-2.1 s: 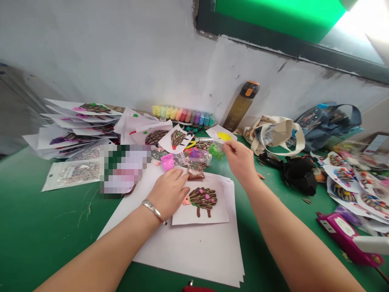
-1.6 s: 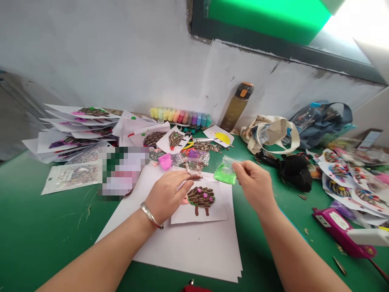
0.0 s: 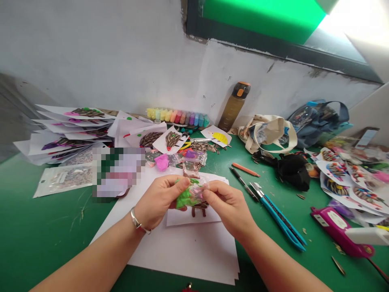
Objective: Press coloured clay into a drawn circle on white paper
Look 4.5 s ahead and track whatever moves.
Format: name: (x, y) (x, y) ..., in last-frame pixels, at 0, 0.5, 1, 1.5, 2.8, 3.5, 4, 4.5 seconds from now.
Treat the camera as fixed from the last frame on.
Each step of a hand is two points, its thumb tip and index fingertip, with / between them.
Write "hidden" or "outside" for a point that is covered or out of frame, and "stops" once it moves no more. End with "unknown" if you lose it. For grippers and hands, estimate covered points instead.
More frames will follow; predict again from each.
small bag of green clay: (188, 195) (187, 198) (194, 193) (196, 189) (197, 189) (198, 190) (196, 182) (187, 176)
right hand: (206, 194)/(202, 199) (202, 197)/(198, 206) (212, 185)/(205, 194) (213, 185)/(207, 195) (197, 202)/(201, 203) (202, 205)/(208, 201) (219, 174)/(209, 186) (221, 175)/(221, 180)

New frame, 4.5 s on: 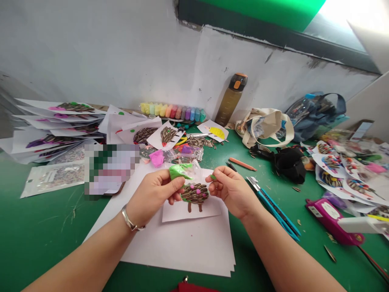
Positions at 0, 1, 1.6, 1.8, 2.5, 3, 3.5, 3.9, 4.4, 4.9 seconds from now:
small bag of green clay: (181, 172) (171, 164) (171, 164) (173, 164) (175, 162) (174, 162) (174, 162) (174, 162) (172, 161) (170, 160)
left hand: (187, 179)/(182, 186) (177, 167)/(172, 179) (176, 168)/(171, 180) (179, 168)/(172, 179) (179, 167)/(176, 175) (180, 167)/(176, 176) (180, 166)/(177, 175) (180, 166)/(177, 175) stops
right hand: (216, 170)/(216, 175) (195, 169)/(190, 172) (202, 168)/(205, 173) (207, 170)/(205, 174) (198, 168)/(199, 175) (204, 171)/(205, 180) (201, 174)/(201, 182) (197, 176)/(193, 180) (187, 180)/(183, 186) (183, 183)/(185, 192)

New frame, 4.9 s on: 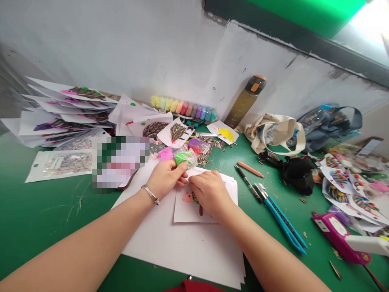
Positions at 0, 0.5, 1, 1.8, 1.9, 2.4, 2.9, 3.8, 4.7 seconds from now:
small bag of green clay: (184, 158) (184, 158) (184, 158) (186, 161) (186, 161) (188, 160) (186, 156) (189, 165) (189, 165)
hedgehog picture card with pink dots: (202, 200) (202, 200) (202, 198) (204, 203) (205, 202) (205, 202) (205, 201) (207, 186) (82, 89)
small green clay piece: hidden hidden hidden (193, 184) (193, 184) (193, 184) (193, 184) (196, 162) (58, 75)
left hand: (190, 163)/(186, 171) (190, 163)/(186, 171) (191, 163)/(186, 171) (193, 165)/(187, 174) (193, 165)/(187, 174) (192, 166)/(187, 172) (186, 158)/(179, 164) (197, 170)/(192, 181) (76, 85)/(68, 86)
right hand: (194, 183)/(195, 192) (203, 188)/(192, 191) (203, 188)/(195, 193) (203, 190)/(193, 191) (202, 190)/(193, 192) (218, 178)/(208, 175) (228, 186)/(219, 185) (238, 173)/(231, 170) (229, 176)/(223, 172)

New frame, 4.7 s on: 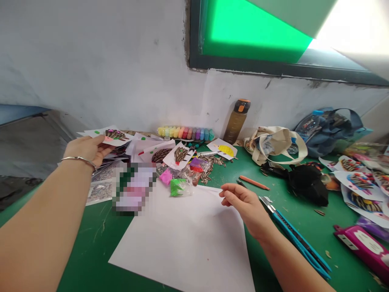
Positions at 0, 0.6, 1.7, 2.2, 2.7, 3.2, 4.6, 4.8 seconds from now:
small bag of green clay: (179, 187) (179, 187) (179, 187) (175, 176) (174, 180) stops
small bag of purple clay: (196, 163) (196, 163) (196, 163) (196, 163) (196, 163) (196, 153) stops
right hand: (225, 191)/(221, 189) (224, 196)/(220, 194) (217, 193)/(213, 195) (190, 182)/(185, 182) (211, 175)/(206, 179) (202, 162)/(196, 160) (201, 162)/(201, 165) (210, 164)/(206, 168)

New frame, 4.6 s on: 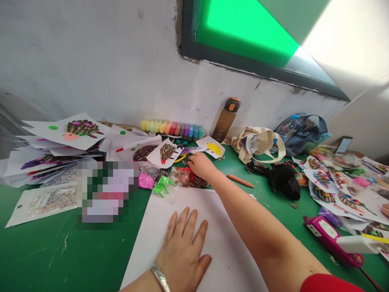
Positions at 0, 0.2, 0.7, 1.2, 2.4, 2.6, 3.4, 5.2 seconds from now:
small bag of green clay: (163, 187) (163, 187) (163, 187) (163, 187) (165, 172) (169, 168) (175, 172) (175, 172)
small bag of brown clay: (180, 176) (180, 176) (179, 178) (177, 172) hidden hidden (182, 164) (182, 164)
left hand: (201, 252)/(208, 223) (202, 252)/(208, 223) (205, 254)/(208, 224) (205, 256)/(207, 225) (209, 258)/(207, 225) (205, 256)/(207, 226) (207, 260)/(209, 225) (200, 255)/(204, 230)
right hand: (189, 161)/(189, 165) (199, 164)/(195, 168) (192, 182)/(186, 182) (186, 174)/(182, 172) (176, 182)/(172, 182) (185, 178)/(177, 172) (218, 242)/(211, 215) (203, 130)/(205, 129)

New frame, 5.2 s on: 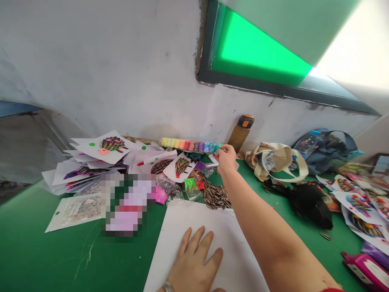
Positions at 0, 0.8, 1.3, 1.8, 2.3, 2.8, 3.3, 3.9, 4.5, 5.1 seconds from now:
long pack of multicoloured clay: (191, 146) (194, 174) (183, 185) (189, 188) (192, 190) (206, 165) (203, 151) (198, 163) (199, 169) (201, 167)
left hand: (219, 285)/(222, 254) (191, 172)/(192, 164) (173, 186)/(178, 166) (165, 178)/(174, 168) (170, 178)/(180, 167) (181, 141)/(199, 141) (215, 156)/(212, 153) (209, 168)/(206, 165) (204, 167)/(204, 167) (218, 177)/(210, 167)
right hand: (218, 146)/(220, 145) (256, 211)/(258, 206) (256, 212)/(246, 216) (263, 216)/(260, 228) (255, 228)/(256, 239) (254, 206)/(253, 205) (236, 188)/(232, 194) (223, 201)/(223, 212) (228, 198)/(223, 209) (226, 200)/(227, 201)

